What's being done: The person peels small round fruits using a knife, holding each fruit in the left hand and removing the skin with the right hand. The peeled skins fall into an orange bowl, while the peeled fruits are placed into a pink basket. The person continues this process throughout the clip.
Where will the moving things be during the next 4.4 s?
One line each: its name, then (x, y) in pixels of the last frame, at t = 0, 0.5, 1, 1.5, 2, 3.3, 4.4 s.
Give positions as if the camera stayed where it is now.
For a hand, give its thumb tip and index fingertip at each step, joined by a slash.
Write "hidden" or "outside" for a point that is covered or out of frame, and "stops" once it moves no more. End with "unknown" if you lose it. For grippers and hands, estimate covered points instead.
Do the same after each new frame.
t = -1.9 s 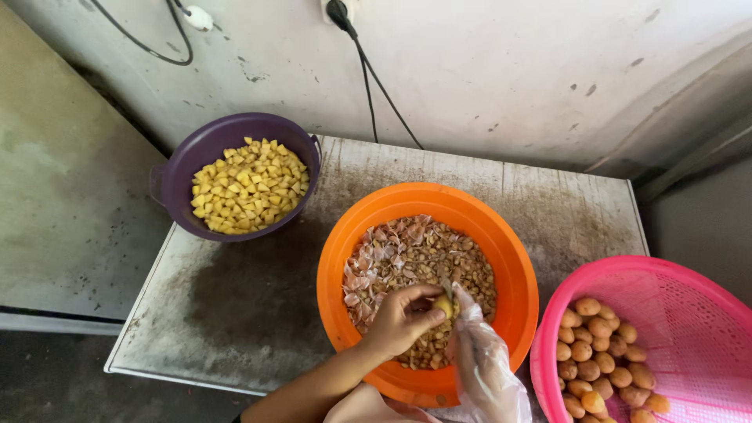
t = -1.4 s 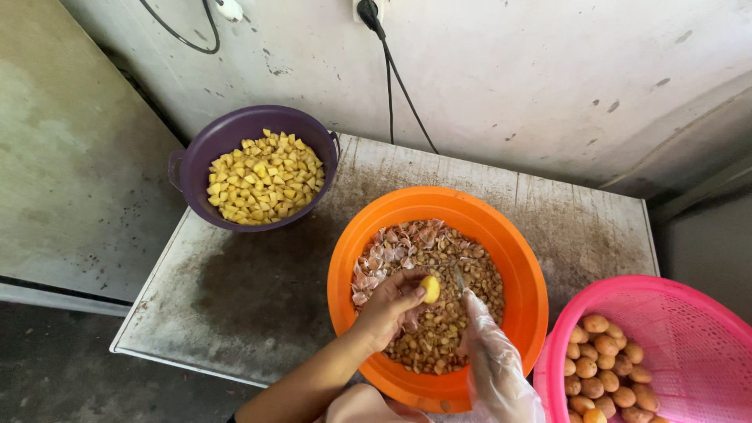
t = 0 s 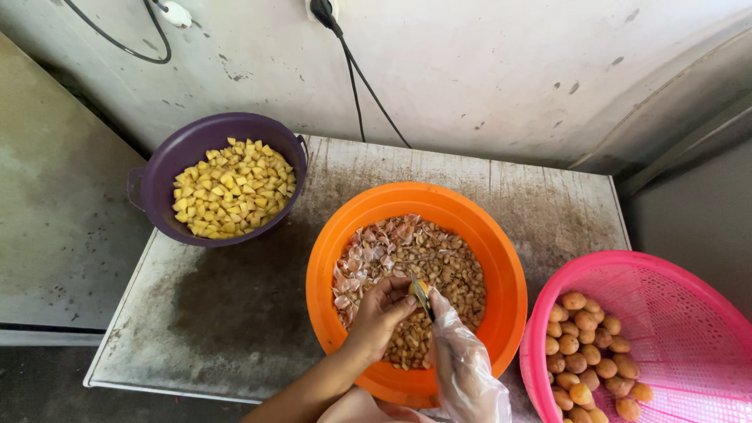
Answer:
small paring knife: (425, 303) (426, 307) (424, 296) (438, 291) (423, 301) (425, 303) (416, 299)
left hand: (415, 300)/(416, 285) (416, 300)/(417, 282) (416, 299)/(417, 289) (420, 303)/(423, 288) (412, 293)/(408, 278) (416, 297)/(415, 289) (406, 283)/(410, 274)
right hand: (440, 338)/(437, 298) (440, 343)/(435, 306) (439, 328)/(436, 293) (448, 324)/(443, 291) (440, 338)/(440, 307) (438, 333)/(434, 297) (432, 335)/(430, 295)

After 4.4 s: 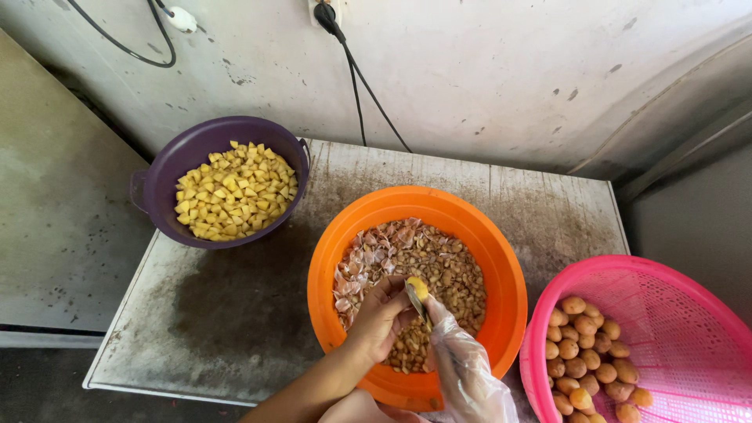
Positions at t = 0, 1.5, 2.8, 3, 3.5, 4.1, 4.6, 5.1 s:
small yellow potato: (417, 288) (432, 311) (439, 319) (429, 306) (430, 299) (431, 301) (435, 316) (423, 301)
small paring knife: (419, 307) (438, 288) (449, 293) (452, 295) (435, 313) (435, 314) (448, 302) (442, 310)
left hand: (408, 290)/(412, 281) (429, 308)/(434, 299) (434, 318)/(441, 306) (423, 303)/(434, 290) (422, 299)/(427, 289) (423, 302)/(430, 292) (430, 316)/(438, 302) (418, 300)/(424, 286)
right hand: (435, 343)/(434, 303) (449, 322)/(441, 295) (458, 324)/(453, 295) (462, 334)/(461, 298) (450, 356)/(453, 324) (453, 358)/(455, 325) (461, 334)/(455, 303) (454, 354)/(454, 317)

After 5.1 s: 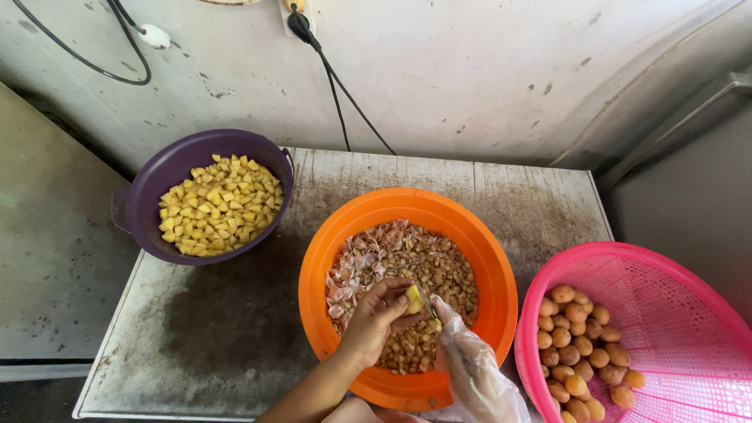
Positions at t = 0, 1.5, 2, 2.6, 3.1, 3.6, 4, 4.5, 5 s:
small yellow potato: (412, 300) (415, 301) (419, 298) (418, 293) (421, 296) (432, 316) (418, 298) (427, 313) (421, 292)
small paring knife: (431, 307) (441, 283) (434, 304) (418, 310) (419, 306) (440, 293) (424, 309) (437, 300) (421, 310)
left hand: (407, 298)/(412, 285) (408, 297)/(416, 290) (410, 297)/(415, 289) (405, 286)/(417, 294) (410, 291)/(422, 297) (421, 301)/(434, 310) (410, 292)/(413, 293) (422, 302)/(428, 303) (407, 288)/(425, 291)
right hand: (445, 350)/(443, 313) (462, 325)/(449, 299) (438, 329)/(434, 299) (436, 354)/(436, 318) (434, 339)/(432, 308) (446, 320)/(441, 289) (440, 345)/(437, 308) (443, 327)/(440, 301) (445, 349)/(437, 316)

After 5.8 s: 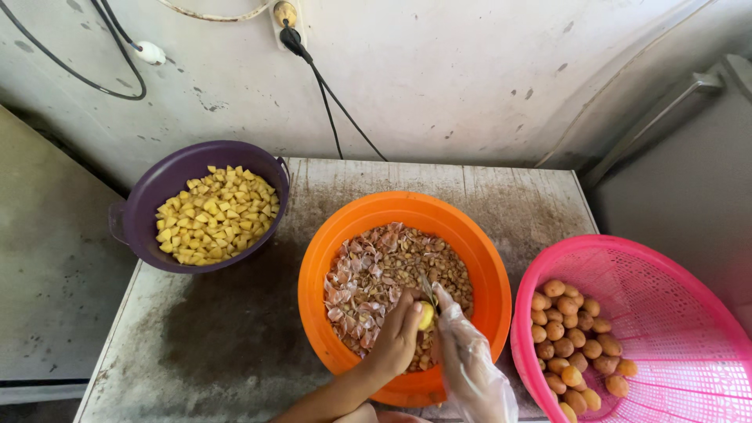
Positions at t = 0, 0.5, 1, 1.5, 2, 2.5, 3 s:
small yellow potato: (424, 315) (414, 306) (412, 331) (430, 314) (445, 335) (427, 294) (430, 298)
small paring knife: (431, 295) (413, 320) (426, 337) (435, 333) (464, 308) (440, 313) (434, 307)
left hand: (412, 301)/(426, 307) (403, 304)/(410, 306) (407, 317)/(424, 323) (422, 305)/(427, 310) (437, 314)/(439, 317) (425, 306)/(425, 283) (431, 312)/(429, 292)
right hand: (439, 335)/(437, 301) (427, 357)/(425, 322) (430, 370)/(432, 336) (451, 369)/(460, 335) (475, 344)/(479, 311) (465, 334)/(462, 302) (458, 331)/(447, 305)

